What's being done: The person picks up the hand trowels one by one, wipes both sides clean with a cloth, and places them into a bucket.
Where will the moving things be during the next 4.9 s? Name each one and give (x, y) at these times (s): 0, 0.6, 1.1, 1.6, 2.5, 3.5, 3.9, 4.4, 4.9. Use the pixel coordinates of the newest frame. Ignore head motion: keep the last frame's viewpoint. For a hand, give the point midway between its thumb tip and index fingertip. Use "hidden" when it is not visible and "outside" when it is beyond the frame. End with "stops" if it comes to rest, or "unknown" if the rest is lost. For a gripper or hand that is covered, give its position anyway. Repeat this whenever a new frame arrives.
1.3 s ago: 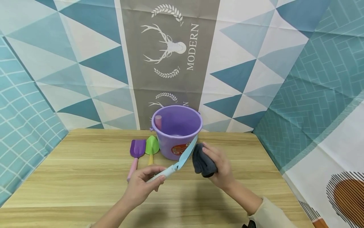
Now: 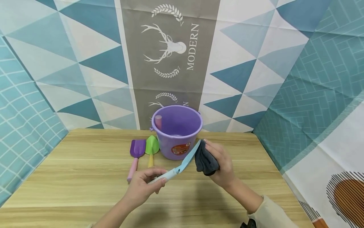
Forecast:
light blue trowel: (179, 169) (177, 168) (178, 169) (176, 167) (167, 149) (165, 138) (163, 133) (163, 131) (160, 129)
dark gray cloth: (206, 159) (199, 167) (204, 159) (196, 167) (196, 169) (199, 172) stops
left hand: (162, 179) (162, 177) (163, 178) (162, 177) (154, 163) (148, 149) (146, 141) (147, 135) (149, 128)
right hand: (200, 155) (193, 162) (197, 155) (189, 161) (188, 167) (190, 172) stops

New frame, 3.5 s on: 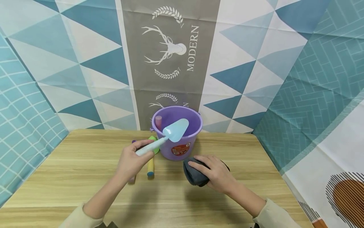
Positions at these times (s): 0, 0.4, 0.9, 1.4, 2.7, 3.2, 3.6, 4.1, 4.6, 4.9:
light blue trowel: (165, 138) (163, 134) (163, 131) stops
left hand: (148, 149) (146, 141) (147, 136) (149, 128) (158, 118) (158, 117) (158, 118) (158, 119) stops

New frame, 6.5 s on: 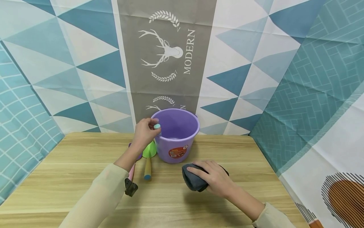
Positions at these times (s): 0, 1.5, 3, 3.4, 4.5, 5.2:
left hand: (155, 126) (138, 137) (126, 169) (127, 171) (124, 165) (120, 164)

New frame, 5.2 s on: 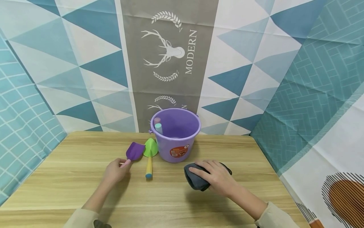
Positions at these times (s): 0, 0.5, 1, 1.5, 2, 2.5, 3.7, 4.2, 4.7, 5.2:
dark gray cloth: (200, 175) (201, 175) (201, 174) (200, 173) (196, 172) (195, 172) (200, 170) (193, 173) (204, 168) (197, 173)
purple trowel with pink handle: (130, 160) (130, 161) (136, 165) (144, 170) (155, 175) (164, 181) (170, 182) (173, 179) (172, 180) (173, 176)
left hand: (122, 163) (122, 165) (127, 171) (136, 176) (146, 180) (154, 187) (159, 189) (163, 186) (162, 188) (162, 184)
right hand: (192, 177) (193, 177) (194, 175) (193, 175) (190, 173) (186, 174) (189, 170) (181, 173) (190, 168) (183, 173)

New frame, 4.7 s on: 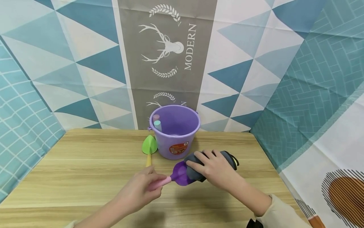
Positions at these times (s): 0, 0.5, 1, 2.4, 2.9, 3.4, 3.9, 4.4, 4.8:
dark gray cloth: (203, 166) (196, 171) (206, 166) (194, 175) (202, 172) (197, 175) (201, 174) (202, 170) (192, 172)
purple trowel with pink handle: (171, 179) (172, 175) (167, 175) (172, 170) (168, 171) (168, 170) (168, 171) (165, 176) (171, 177)
left hand: (161, 186) (161, 183) (158, 183) (161, 179) (158, 180) (157, 179) (157, 179) (154, 185) (160, 186)
right hand: (190, 166) (183, 171) (193, 166) (181, 173) (190, 171) (185, 174) (189, 174) (190, 170) (179, 171)

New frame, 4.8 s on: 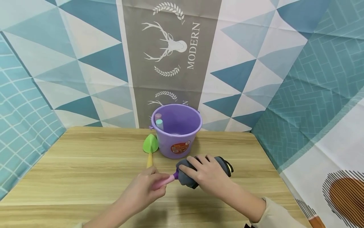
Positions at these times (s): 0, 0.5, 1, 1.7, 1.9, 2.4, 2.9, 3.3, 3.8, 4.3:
dark gray cloth: (195, 172) (205, 168) (195, 173) (207, 162) (211, 158) (210, 157) (200, 165) (211, 153) (203, 165) (215, 152)
purple trowel with pink handle: (174, 177) (169, 178) (175, 179) (168, 176) (167, 169) (177, 165) (180, 161) (180, 162) (184, 165) (186, 166)
left hand: (163, 186) (158, 186) (164, 187) (156, 184) (157, 178) (167, 174) (172, 172) (171, 173) (176, 176) (175, 176)
right hand: (182, 170) (193, 169) (183, 171) (202, 162) (207, 156) (204, 149) (195, 160) (208, 148) (199, 158) (211, 148)

